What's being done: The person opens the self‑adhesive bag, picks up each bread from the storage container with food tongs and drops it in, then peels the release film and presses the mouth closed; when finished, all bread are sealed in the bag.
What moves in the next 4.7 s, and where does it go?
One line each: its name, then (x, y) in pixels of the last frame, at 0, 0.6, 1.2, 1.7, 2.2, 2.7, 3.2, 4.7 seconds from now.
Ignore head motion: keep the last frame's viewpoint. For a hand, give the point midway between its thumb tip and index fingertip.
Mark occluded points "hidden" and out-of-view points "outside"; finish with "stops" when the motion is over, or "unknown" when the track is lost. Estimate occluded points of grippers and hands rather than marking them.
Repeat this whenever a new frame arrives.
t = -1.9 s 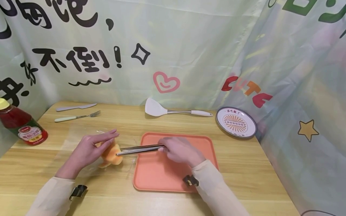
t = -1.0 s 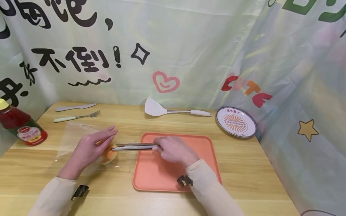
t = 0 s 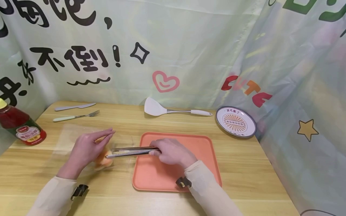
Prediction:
metal food tongs: (144, 150) (144, 151) (153, 151) (173, 148) (203, 148) (228, 153) (244, 162) (246, 171)
right hand: (154, 154) (151, 153) (160, 153) (181, 153) (209, 154) (233, 159) (246, 166) (250, 178)

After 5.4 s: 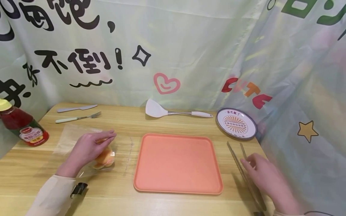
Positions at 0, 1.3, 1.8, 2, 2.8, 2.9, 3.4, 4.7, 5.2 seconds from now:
golden croissant-shaped bread: (105, 157) (105, 157) (105, 157) (105, 157) (105, 157) (105, 157) (106, 156) (120, 143) (137, 133)
clear self-adhesive plastic bag: (94, 151) (94, 152) (94, 152) (94, 152) (94, 153) (94, 153) (94, 153) (115, 154) (134, 146)
left hand: (116, 138) (116, 137) (116, 138) (116, 138) (115, 137) (115, 137) (114, 137) (109, 126) (117, 125)
right hand: (247, 161) (135, 171) (113, 181) (111, 178) (109, 175) (109, 175) (110, 173) (135, 139) (151, 126)

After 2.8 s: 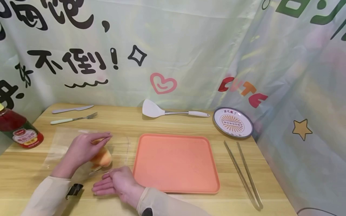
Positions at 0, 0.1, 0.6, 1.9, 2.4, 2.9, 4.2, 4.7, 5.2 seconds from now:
golden croissant-shaped bread: (102, 157) (102, 157) (102, 157) (116, 143) (133, 133) (147, 128) (165, 149) (162, 136) (164, 141)
pale oblong bread: hidden hidden hidden hidden (132, 150) (151, 147) (167, 161) (158, 145) (163, 151)
clear self-adhesive plastic bag: (90, 154) (90, 154) (90, 154) (111, 154) (130, 146) (149, 135) (164, 142) (165, 135) (166, 138)
left hand: (111, 138) (111, 138) (110, 137) (105, 127) (112, 125) (125, 128) (138, 124) (130, 118) (136, 117)
right hand: (105, 176) (105, 176) (106, 174) (131, 139) (147, 126) (162, 117) (184, 123) (200, 117) (203, 119)

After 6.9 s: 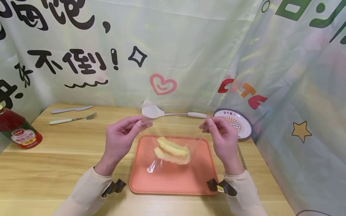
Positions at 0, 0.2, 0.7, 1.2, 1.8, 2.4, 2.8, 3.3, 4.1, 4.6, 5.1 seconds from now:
golden croissant-shaped bread: (173, 148) (174, 147) (173, 147) (168, 148) (161, 149) (159, 150) (160, 152) (160, 153) (157, 151) (156, 149) (153, 151)
pale oblong bread: (171, 157) (171, 157) (170, 156) (165, 158) (156, 158) (155, 159) (155, 160) (155, 161) (153, 159) (151, 157) (146, 158)
clear self-adhesive plastic bag: (173, 142) (174, 142) (174, 142) (172, 139) (168, 138) (161, 143) (161, 143) (161, 144) (164, 139) (166, 138) (162, 138)
thin clear release film strip: hidden hidden hidden hidden hidden hidden hidden hidden (170, 110) (182, 106) (198, 101)
left hand: (146, 121) (147, 122) (147, 120) (150, 119) (156, 118) (157, 120) (158, 120) (157, 121) (156, 119) (151, 117) (146, 113)
right hand: (209, 123) (210, 124) (211, 126) (211, 126) (181, 133) (157, 115) (157, 117) (161, 118) (184, 102) (205, 95) (225, 91)

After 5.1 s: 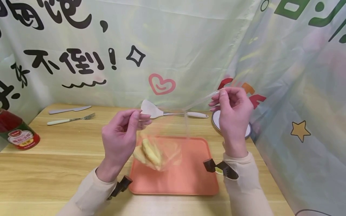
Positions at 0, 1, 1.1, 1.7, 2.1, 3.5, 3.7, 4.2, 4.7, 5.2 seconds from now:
golden croissant-shaped bread: (151, 152) (150, 151) (149, 151) (147, 150) (144, 149) (145, 151) (145, 151) (146, 151) stops
pale oblong bread: (145, 159) (145, 160) (144, 160) (143, 159) (138, 157) (139, 160) (139, 160) (141, 160) stops
clear self-adhesive plastic bag: (161, 139) (158, 136) (157, 136) (154, 136) (153, 135) (154, 136) (155, 136) (155, 136) stops
thin clear release film strip: (197, 101) (216, 105) (216, 106) (228, 114) (222, 125) hidden hidden hidden hidden hidden
left hand: (144, 113) (130, 110) (129, 110) (129, 110) (130, 109) (132, 111) (133, 111) (134, 112) stops
right hand: (224, 91) (254, 95) (255, 96) (255, 100) (246, 104) (219, 141) (218, 141) (222, 138) (208, 126) (192, 128)

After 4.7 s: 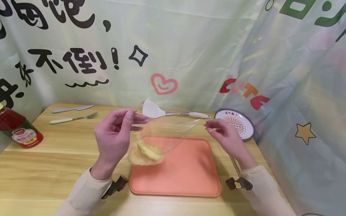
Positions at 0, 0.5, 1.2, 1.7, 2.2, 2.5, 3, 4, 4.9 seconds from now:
golden croissant-shaped bread: (150, 151) (150, 151) (170, 149) (180, 153) (173, 153) (173, 154) (170, 158) stops
pale oblong bread: (144, 160) (144, 160) (166, 158) (176, 163) (173, 162) (173, 162) (171, 166) stops
clear self-adhesive plastic bag: (159, 136) (159, 136) (171, 138) (177, 141) (174, 142) (174, 142) (172, 145) stops
left hand: (137, 113) (137, 113) (135, 112) (144, 117) (144, 116) (144, 117) (145, 119) (142, 124) (145, 128)
right hand: (210, 127) (194, 129) (210, 120) (216, 119) (213, 122) (214, 122) (215, 122) (217, 127) (212, 129)

